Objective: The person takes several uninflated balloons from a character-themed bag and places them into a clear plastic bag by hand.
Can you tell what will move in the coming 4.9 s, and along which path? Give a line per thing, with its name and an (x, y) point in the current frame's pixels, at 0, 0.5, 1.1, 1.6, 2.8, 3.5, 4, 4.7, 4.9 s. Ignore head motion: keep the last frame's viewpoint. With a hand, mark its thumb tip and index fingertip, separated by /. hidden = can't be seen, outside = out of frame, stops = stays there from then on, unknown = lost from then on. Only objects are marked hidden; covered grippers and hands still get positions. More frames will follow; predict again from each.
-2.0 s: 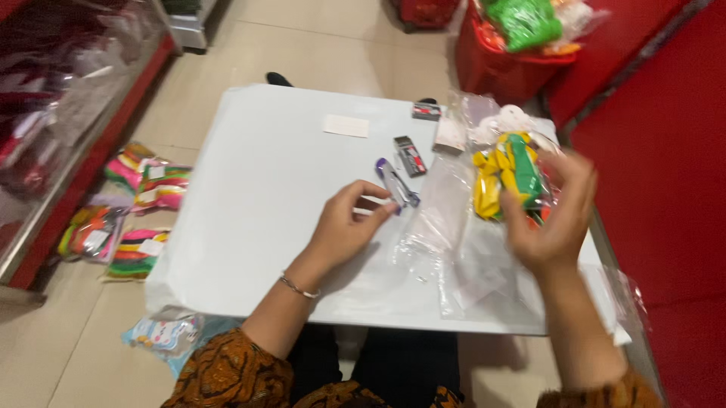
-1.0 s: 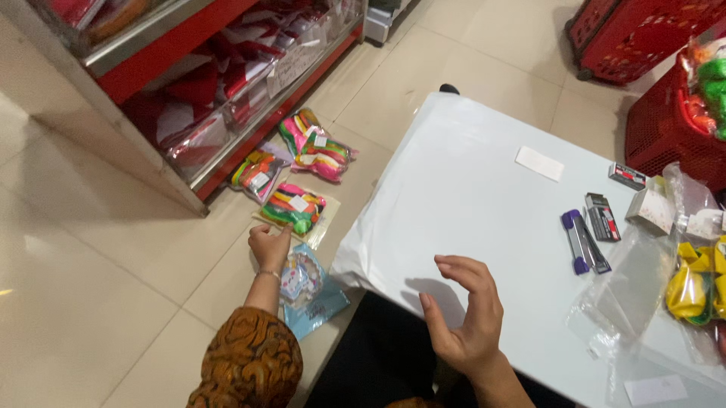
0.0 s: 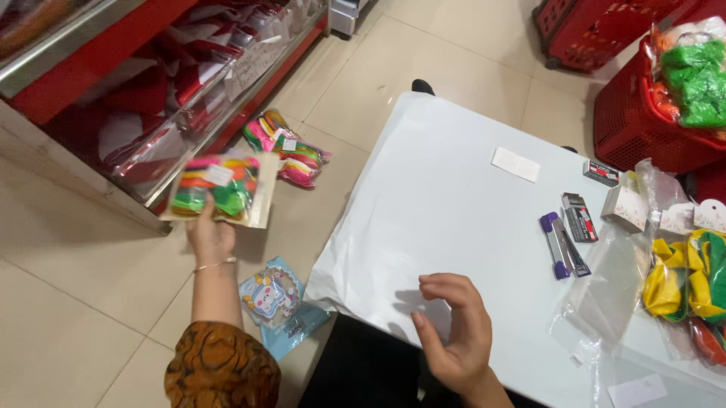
yellow bear-print balloon bag: (221, 189) (474, 260) (530, 289) (508, 272) (517, 272) (514, 264) (521, 262) stops
left hand: (209, 195)/(196, 191) (448, 287)/(439, 250) (477, 330)/(479, 327) (481, 332)/(483, 320) (479, 332)/(484, 314) (479, 306)/(476, 303) (488, 303)/(482, 305) (481, 301)/(476, 298) (482, 300)/(476, 297)
right hand: (419, 311)/(427, 290) (496, 297)/(518, 271) (499, 299)/(489, 294) (494, 334)/(496, 307) (494, 334)/(498, 307) (510, 314)/(519, 316) (517, 321)/(536, 325) (507, 313)/(500, 325) (505, 311)/(498, 320)

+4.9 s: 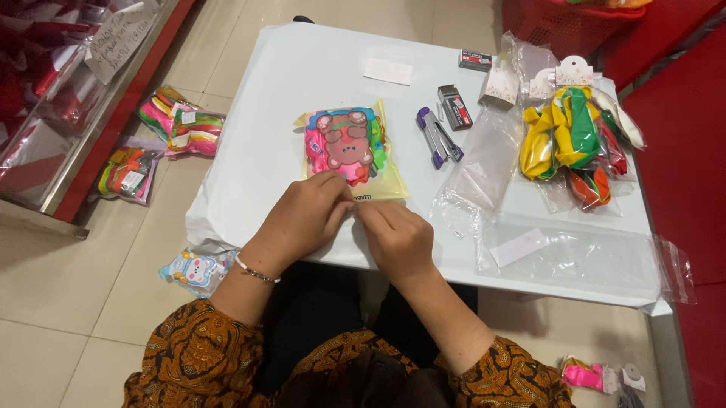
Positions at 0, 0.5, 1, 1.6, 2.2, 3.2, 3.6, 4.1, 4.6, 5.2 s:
yellow bear-print balloon bag: (348, 152) (351, 152) (350, 144) (356, 146) (353, 129) (348, 126) (339, 130) (336, 139) stops
left hand: (350, 204)/(345, 203) (349, 202)/(346, 204) (339, 180)/(334, 178) (354, 187)/(352, 189) (355, 155)/(350, 158) (352, 156)/(350, 153) (344, 162)/(342, 160) (427, 205)/(424, 187) (592, 277)/(614, 259) (596, 275)/(606, 254)
right hand: (363, 206)/(359, 216) (365, 212)/(359, 220) (365, 215)/(363, 225) (363, 211)/(363, 219) (365, 217)/(363, 198) (382, 168)/(385, 166) (376, 191)/(375, 170) (716, 283)/(710, 270) (655, 264)/(657, 255) (652, 272)/(665, 256)

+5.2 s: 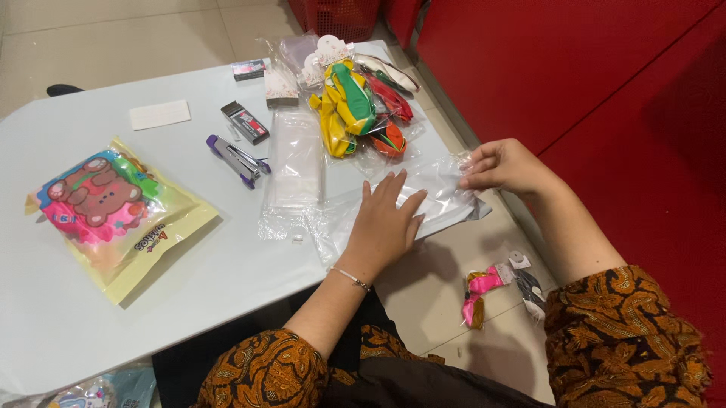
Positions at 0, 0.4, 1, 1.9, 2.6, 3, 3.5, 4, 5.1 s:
yellow bear-print balloon bag: (117, 213) (117, 213) (117, 213) (90, 208) outside stops
clear plastic bag: (431, 193) (445, 179) (608, 104) (161, 212) (136, 306) (198, 255) (66, 228) (172, 241) (203, 282)
left hand: (420, 215)/(422, 193) (428, 218)/(424, 191) (425, 218)/(421, 191) (148, 266)/(107, 214) (194, 265)/(190, 251) (206, 224)/(197, 228) (107, 186)/(111, 193) (210, 286)/(194, 257) (91, 262)/(80, 242)
right hand: (463, 188)/(467, 170) (472, 146)/(477, 148) (720, 78)/(685, 65) (165, 179)/(157, 120) (162, 240)/(165, 215) (208, 218)/(203, 204) (148, 213)/(131, 220) (229, 298)/(240, 292) (221, 281)/(216, 256)

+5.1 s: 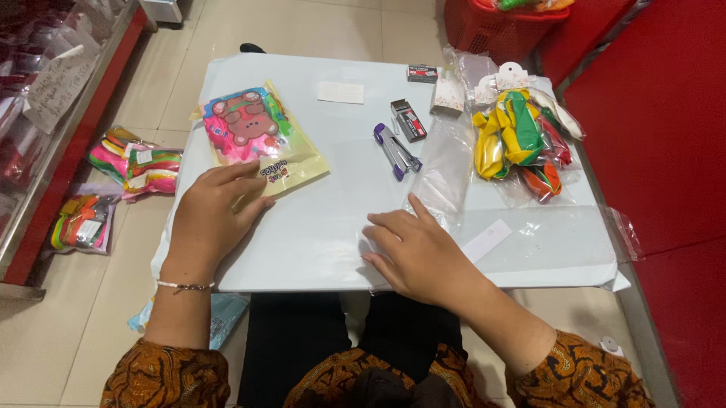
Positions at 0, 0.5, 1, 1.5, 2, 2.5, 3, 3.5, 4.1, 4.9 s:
yellow bear-print balloon bag: (261, 136) (261, 136) (230, 134) (223, 132) (220, 129) (210, 130) (214, 129) (214, 128) (205, 131) (233, 157)
left hand: (268, 200)/(267, 181) (271, 195)/(270, 185) (266, 195)/(262, 179) (252, 181)/(256, 174) (248, 157)/(244, 163) (242, 152)/(238, 157) (241, 147)/(238, 150) (240, 148)/(238, 149) (248, 149)/(244, 150) (254, 203)/(240, 136)
right hand: (368, 256)/(368, 233) (314, 231)/(312, 208) (291, 194)/(275, 171) (282, 163)/(282, 166) (278, 173)/(272, 171) (285, 175)/(284, 149) (274, 162)/(282, 162) (263, 165)/(259, 167) (272, 170)/(267, 162) (301, 162)/(293, 150)

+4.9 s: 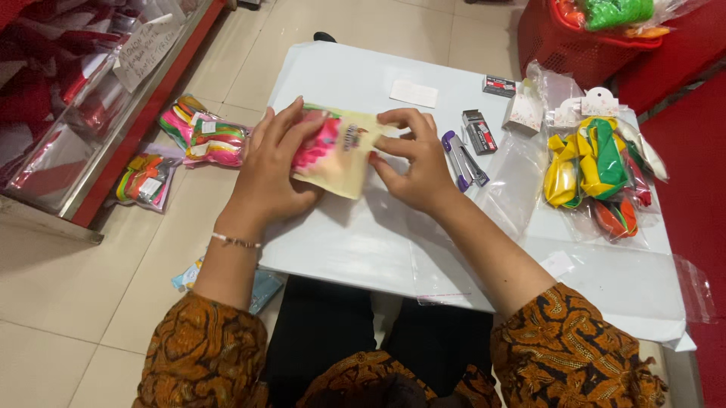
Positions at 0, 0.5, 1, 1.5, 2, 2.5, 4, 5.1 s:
yellow bear-print balloon bag: (331, 147) (319, 157) (319, 145) (311, 131) (311, 151) (302, 154) (295, 161) (313, 148)
pink balloon: hidden (339, 172) (387, 126) (366, 157) (332, 214) stops
left hand: (321, 193)/(321, 125) (329, 174)/(323, 132) (319, 162)/(313, 124) (314, 153)/(303, 115) (321, 171)/(312, 125) (315, 161)/(311, 128) (328, 171)/(314, 131) (312, 166)/(308, 128)
right hand: (373, 160)/(368, 147) (338, 172)/(339, 167) (406, 83)/(422, 90) (367, 203)/(375, 189) (330, 162)/(330, 171) (311, 152)/(319, 150) (293, 167)/(307, 173) (388, 197)/(378, 197)

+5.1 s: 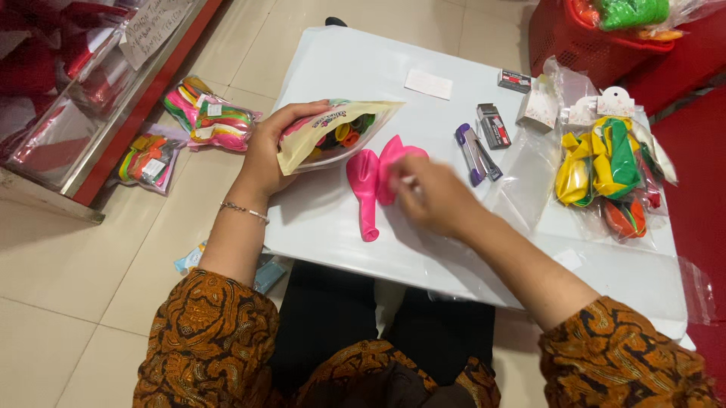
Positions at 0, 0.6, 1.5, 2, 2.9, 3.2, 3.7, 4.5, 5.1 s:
yellow bear-print balloon bag: (332, 133) (314, 136) (311, 133) (306, 137) (304, 138) (309, 135) (308, 146) (322, 138) (336, 135)
pair of pink balloons: (396, 164) (391, 194) stops
black balloon: hidden hidden (325, 136) (323, 162) (333, 125) (341, 136) (332, 162) (353, 172) (414, 112)
black balloon: hidden hidden hidden hidden hidden hidden hidden (332, 168) (436, 268)
left hand: (330, 151)/(328, 111) (333, 150)/(330, 113) (327, 151)/(325, 111) (329, 144)/(326, 110) (325, 145)/(324, 111) (329, 162)/(322, 107) (318, 147)/(323, 133) (308, 145)/(326, 130) (312, 129)/(325, 123)
right hand: (404, 186)/(394, 185) (335, 127)/(333, 144) (342, 107)/(350, 112) (326, 146)/(322, 161) (336, 96)/(342, 88) (349, 147)/(338, 111) (338, 178)/(320, 128) (365, 163)/(364, 164) (421, 107)/(429, 99)

